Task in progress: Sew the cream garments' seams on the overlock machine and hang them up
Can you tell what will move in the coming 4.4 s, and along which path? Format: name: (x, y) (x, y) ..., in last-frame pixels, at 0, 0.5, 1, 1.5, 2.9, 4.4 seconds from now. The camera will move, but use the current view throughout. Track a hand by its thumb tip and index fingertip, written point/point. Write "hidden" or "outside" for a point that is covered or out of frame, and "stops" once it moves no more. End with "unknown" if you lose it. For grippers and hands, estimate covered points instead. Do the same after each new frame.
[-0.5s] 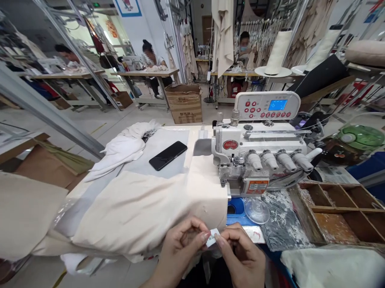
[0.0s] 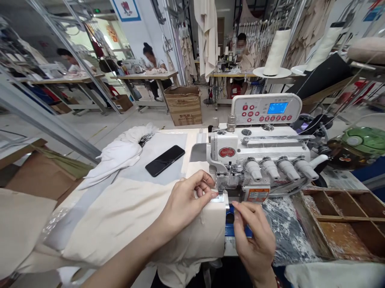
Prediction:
cream garment: (159, 220) (161, 224) (161, 222) (155, 228) (166, 223) (187, 206)
small white label: (218, 198) (220, 199) (218, 193) (205, 178) (205, 178) hidden
left hand: (215, 190)/(212, 188) (209, 205)/(218, 201) (209, 197)/(217, 195) (203, 207)/(215, 202) (156, 231)/(168, 232) (216, 203)/(222, 200)
right hand: (239, 212)/(229, 203) (235, 211)/(220, 203) (237, 206)/(221, 198) (218, 235)/(214, 242) (221, 250)/(226, 239) unknown

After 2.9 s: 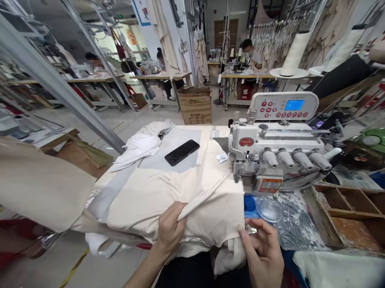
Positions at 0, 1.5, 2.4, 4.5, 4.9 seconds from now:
cream garment: (186, 204) (202, 193) (201, 195) (203, 192) (197, 180)
left hand: (183, 206)/(192, 209) (237, 185)/(243, 183) (192, 184)/(203, 167) (224, 143)/(227, 145) (236, 194)/(249, 189)

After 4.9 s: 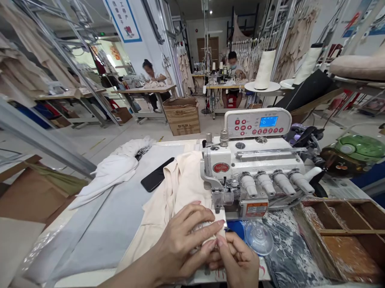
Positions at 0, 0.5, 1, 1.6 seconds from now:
cream garment: (174, 208) (174, 205) (175, 199) (170, 195)
left hand: (209, 236)/(225, 226) (205, 226)/(220, 226) (201, 217)/(217, 220) (190, 193)/(201, 198)
right hand: (217, 232)/(210, 244) (230, 241)/(221, 234) (241, 227)/(219, 221) (237, 229)/(220, 228)

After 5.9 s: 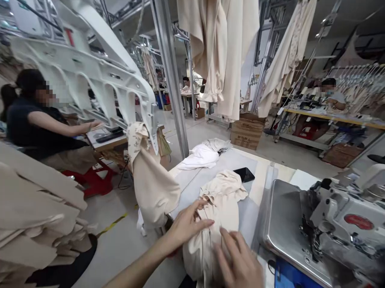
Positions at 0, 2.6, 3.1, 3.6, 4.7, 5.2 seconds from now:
cream garment: (217, 220) (182, 253) hidden outside outside outside
left hand: (208, 220)/(207, 205) (124, 184)/(128, 169) (192, 247)/(197, 227) outside/(243, 287) (273, 275)/(262, 279) (279, 276)/(267, 276)
right hand: (216, 237)/(214, 218) outside/(238, 286) unknown

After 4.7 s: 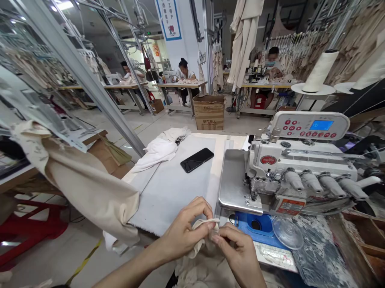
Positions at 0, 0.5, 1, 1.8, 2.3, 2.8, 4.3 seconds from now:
cream garment: (202, 260) (206, 253) (215, 239) (249, 232) (256, 233) (250, 224) (219, 229)
left hand: (215, 221)/(209, 228) (221, 219)/(217, 224) (228, 196)/(224, 205) (255, 216)/(262, 206) (257, 208)/(266, 200) (247, 198)/(253, 196) (202, 222)/(196, 234)
right hand: (213, 234)/(211, 247) (219, 232)/(221, 247) (225, 222)/(223, 234) unknown

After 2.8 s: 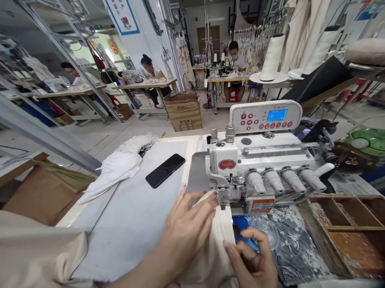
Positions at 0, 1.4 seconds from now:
cream garment: (214, 244) (187, 251)
left hand: (210, 210)/(218, 204) (161, 253)/(159, 267)

